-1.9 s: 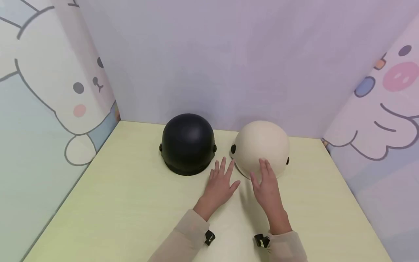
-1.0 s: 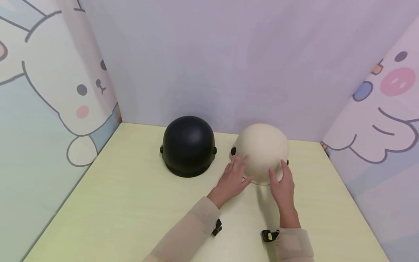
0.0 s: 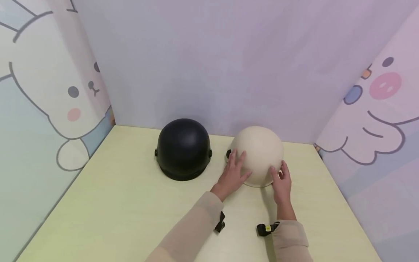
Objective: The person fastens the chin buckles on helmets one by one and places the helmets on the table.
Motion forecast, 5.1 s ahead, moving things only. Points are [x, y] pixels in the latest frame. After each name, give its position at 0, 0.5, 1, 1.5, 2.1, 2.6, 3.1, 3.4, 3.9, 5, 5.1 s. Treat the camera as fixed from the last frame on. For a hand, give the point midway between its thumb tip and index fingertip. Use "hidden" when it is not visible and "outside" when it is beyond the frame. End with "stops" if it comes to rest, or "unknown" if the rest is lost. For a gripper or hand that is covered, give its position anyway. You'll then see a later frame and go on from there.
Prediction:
left hand: [249, 162] [252, 158] [250, 156] [247, 155] [244, 155] [242, 159] unknown
right hand: [281, 165] [281, 163] [281, 158] [280, 154] [276, 150] [269, 148] [268, 149] [266, 150] [262, 151] [261, 154] [261, 155]

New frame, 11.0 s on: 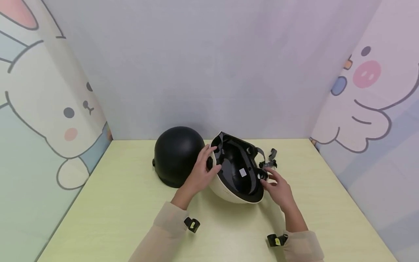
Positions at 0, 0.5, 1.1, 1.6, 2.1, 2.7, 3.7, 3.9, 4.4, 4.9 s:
cream helmet with chin strap: [236, 170] [233, 174] [231, 178] [229, 179] stops
left hand: [218, 156] [210, 163] [204, 170] [201, 173] [200, 171] [201, 172] [203, 170] stops
right hand: [265, 176] [266, 178] [264, 184] [264, 184] [265, 183] [275, 181] [270, 179] stops

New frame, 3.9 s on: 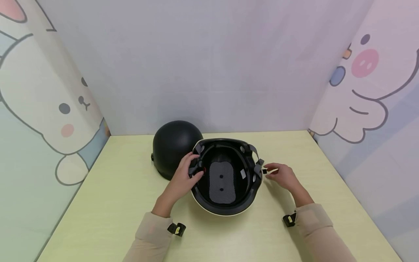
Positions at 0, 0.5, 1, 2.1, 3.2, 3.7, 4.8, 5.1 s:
left hand: [200, 166] [201, 167] [203, 167] [203, 168] [203, 172] [207, 171] [207, 158] [207, 159]
right hand: [267, 173] [266, 175] [267, 172] [277, 166] [284, 159] [285, 157] [250, 152] [237, 157]

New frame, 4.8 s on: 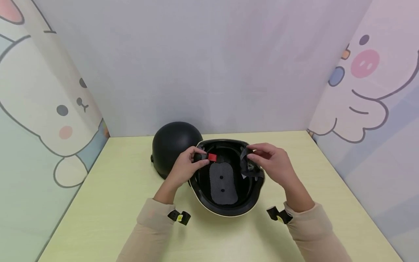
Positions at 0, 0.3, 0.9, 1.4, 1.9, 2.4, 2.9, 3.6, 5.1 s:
cream helmet with chin strap: [227, 177] [226, 178] [225, 178] [225, 179] [226, 179] [226, 180] [227, 179] [226, 178] [238, 174]
left hand: [206, 159] [206, 160] [207, 161] [210, 162] [212, 166] [213, 170] [210, 169] [201, 173] [213, 178]
right hand: [250, 153] [237, 158] [228, 163] [224, 167] [224, 167] [221, 169] [229, 169] [255, 162] [267, 165]

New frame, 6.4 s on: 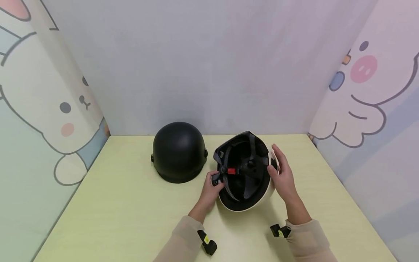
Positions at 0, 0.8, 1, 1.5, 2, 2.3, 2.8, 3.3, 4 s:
cream helmet with chin strap: [244, 172] [244, 170] [245, 170] [245, 170] [243, 170] [242, 171] [242, 174] [254, 172] [252, 171]
left hand: [222, 180] [220, 178] [221, 175] [248, 161] [269, 156] [273, 159] [270, 165] [262, 154] [238, 146]

